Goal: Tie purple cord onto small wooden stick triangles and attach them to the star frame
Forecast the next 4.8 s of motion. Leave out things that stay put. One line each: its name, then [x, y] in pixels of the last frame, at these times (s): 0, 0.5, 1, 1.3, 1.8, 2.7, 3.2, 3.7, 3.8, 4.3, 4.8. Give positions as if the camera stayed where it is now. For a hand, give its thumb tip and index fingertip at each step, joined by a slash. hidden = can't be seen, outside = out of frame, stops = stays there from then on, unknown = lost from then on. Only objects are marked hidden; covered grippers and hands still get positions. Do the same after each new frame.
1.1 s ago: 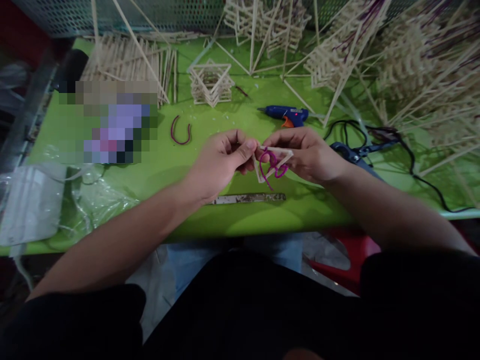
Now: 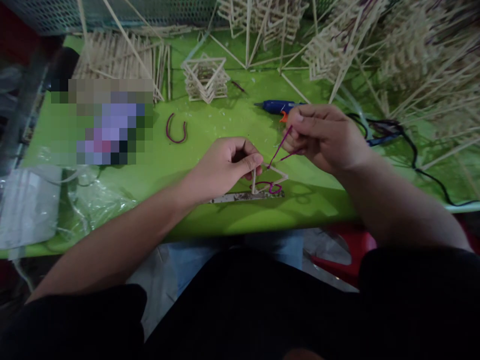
small wooden stick triangle: [267, 176] [259, 163] [260, 158] [260, 154] [257, 149] [261, 158] [262, 151] [256, 147] [257, 152] [261, 152] [262, 155]
purple cord: [278, 148] [268, 156] [261, 166] [258, 165] [260, 158] [259, 160] [257, 157] [252, 154] [254, 160] stops
left hand: [268, 157]/[258, 165] [258, 146]/[248, 155] [254, 135]/[246, 148] [255, 132]/[246, 147] [253, 129]/[246, 144] [257, 143]/[251, 153] [250, 133]/[245, 147] [243, 132]/[241, 143] [253, 133]/[245, 147] [253, 128]/[244, 148] [254, 135]/[243, 149]
right hand: [286, 117]/[297, 139] [276, 162]/[283, 170] [265, 194]/[263, 199] [260, 196]/[261, 201] [269, 178]/[267, 178] [270, 155]/[261, 160] [293, 123]/[286, 116] [258, 171]/[257, 162] [262, 165]/[260, 162] [263, 142]/[264, 140] [264, 166]/[258, 149]

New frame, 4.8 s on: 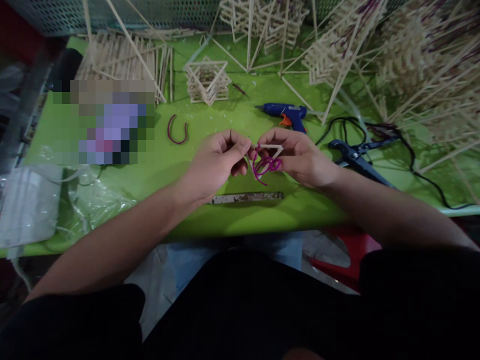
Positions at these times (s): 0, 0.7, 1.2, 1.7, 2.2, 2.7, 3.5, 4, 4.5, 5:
small wooden stick triangle: [262, 157] [258, 153] [260, 154] [262, 158] [261, 156] [262, 150] [268, 173] [266, 180] [260, 177] [258, 169]
purple cord: [256, 165] [253, 163] [254, 162] [255, 162] [253, 160] [253, 158] [271, 148] [277, 148] [269, 162] [260, 162]
left hand: [255, 137]/[243, 151] [250, 134]/[238, 149] [251, 131]/[239, 148] [254, 134]/[243, 150] [247, 135]/[240, 148] [252, 132]/[241, 149] [267, 147]/[256, 162] [280, 149]/[257, 166] [272, 140]/[254, 158] [265, 131]/[250, 152]
right hand: [264, 168]/[258, 151] [257, 173]/[267, 163] [258, 145]/[280, 159] [259, 160]/[258, 153] [259, 170]/[256, 158] [266, 171]/[266, 162] [270, 138]/[277, 139] [291, 129]/[294, 133] [284, 164]/[264, 156] [262, 164]/[264, 172]

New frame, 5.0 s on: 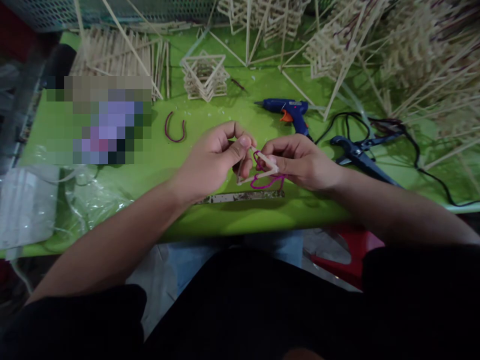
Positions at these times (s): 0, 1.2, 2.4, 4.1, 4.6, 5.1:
small wooden stick triangle: [257, 168] [258, 179] [258, 182] [235, 125] [217, 95] [229, 104]
purple cord: [259, 160] [267, 166] [265, 170] [259, 128] [212, 120] [225, 131]
left hand: [264, 128]/[249, 150] [281, 145]/[254, 161] [256, 162]/[253, 167] [227, 107]/[216, 116] [201, 98]/[188, 102] [207, 109]/[198, 112]
right hand: [261, 162]/[263, 171] [270, 175]/[280, 177] [265, 176]/[279, 180] [337, 76]/[316, 82] unknown

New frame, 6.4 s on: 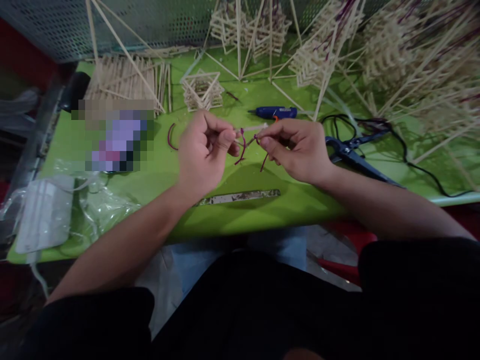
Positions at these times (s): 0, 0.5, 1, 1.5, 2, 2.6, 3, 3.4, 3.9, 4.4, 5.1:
small wooden stick triangle: [246, 138] [213, 103] [252, 141] [248, 139] [249, 142] [253, 154] [255, 156] [245, 133] [250, 148] [257, 145] [318, 74]
purple cord: [243, 148] [222, 136] [247, 158] [242, 153] [242, 155] [245, 157] [247, 158] [235, 150] [244, 158] [247, 144] [294, 74]
left hand: [239, 125]/[227, 134] [189, 104]/[189, 110] [245, 127]/[230, 138] [237, 120]/[225, 138] [241, 121]/[227, 139] [254, 133]/[240, 152] [259, 134]/[241, 155] [235, 118]/[223, 137] [244, 135]/[231, 139] [258, 158]/[249, 154] unknown
right hand: [253, 144]/[261, 140] [260, 185]/[262, 188] [263, 148]/[262, 138] [261, 135]/[266, 129] [274, 139]/[267, 131] [263, 153]/[255, 155] [267, 154]/[264, 156] [312, 84]/[320, 103] [258, 151]/[267, 148] [265, 145]/[276, 152] [330, 67]/[326, 96]

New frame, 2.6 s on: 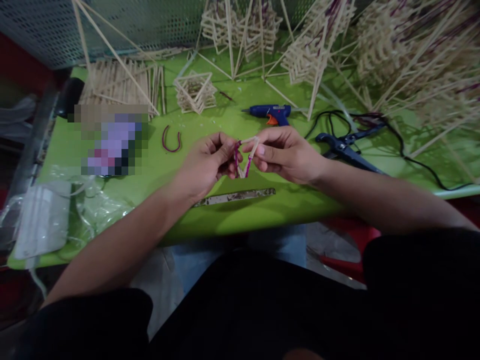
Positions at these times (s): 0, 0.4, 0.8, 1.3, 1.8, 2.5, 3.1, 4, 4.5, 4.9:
small wooden stick triangle: [245, 154] [246, 155] [236, 133] [241, 148] [248, 144] [304, 70] [261, 104] [273, 92] [312, 48] [270, 106]
purple cord: [237, 157] [238, 158] [226, 150] [235, 158] [237, 144] [280, 71] [247, 120] [251, 117] [292, 73] [261, 126]
left hand: [245, 133]/[232, 152] [250, 133]/[233, 155] [224, 118]/[214, 138] [234, 135]/[222, 139] [250, 157]/[241, 153] unknown
right hand: [252, 152]/[246, 154] [256, 153]/[255, 155] [300, 80]/[310, 99] [248, 151]/[258, 147] [253, 144]/[266, 151] [314, 63]/[314, 93] [281, 109]/[282, 125] [293, 92]/[293, 105] [324, 55]/[316, 69] [281, 126]/[286, 115]

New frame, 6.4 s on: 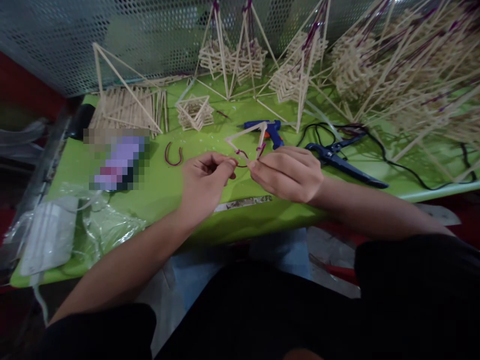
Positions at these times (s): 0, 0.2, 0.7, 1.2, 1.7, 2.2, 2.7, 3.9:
small wooden stick triangle: [250, 140] [253, 132] [251, 125] [250, 126] [249, 128] [243, 133] [285, 104] [308, 80]
purple cord: [242, 156] [250, 153] [245, 151] [247, 152] [244, 154] [244, 154] [253, 142] [277, 111]
left hand: [235, 157]/[230, 167] [230, 149]/[226, 165] [201, 128]/[205, 149] [213, 135]/[207, 150] [209, 134]/[214, 145] [234, 152]/[229, 138] [245, 180]/[252, 181] [203, 143]/[213, 138]
right hand: [251, 170]/[249, 176] [260, 157]/[262, 159] [264, 136]/[269, 132] [260, 135]/[267, 132] [260, 135]/[266, 134] [256, 142]/[263, 137] [282, 117]/[287, 113] [302, 91]/[307, 92]

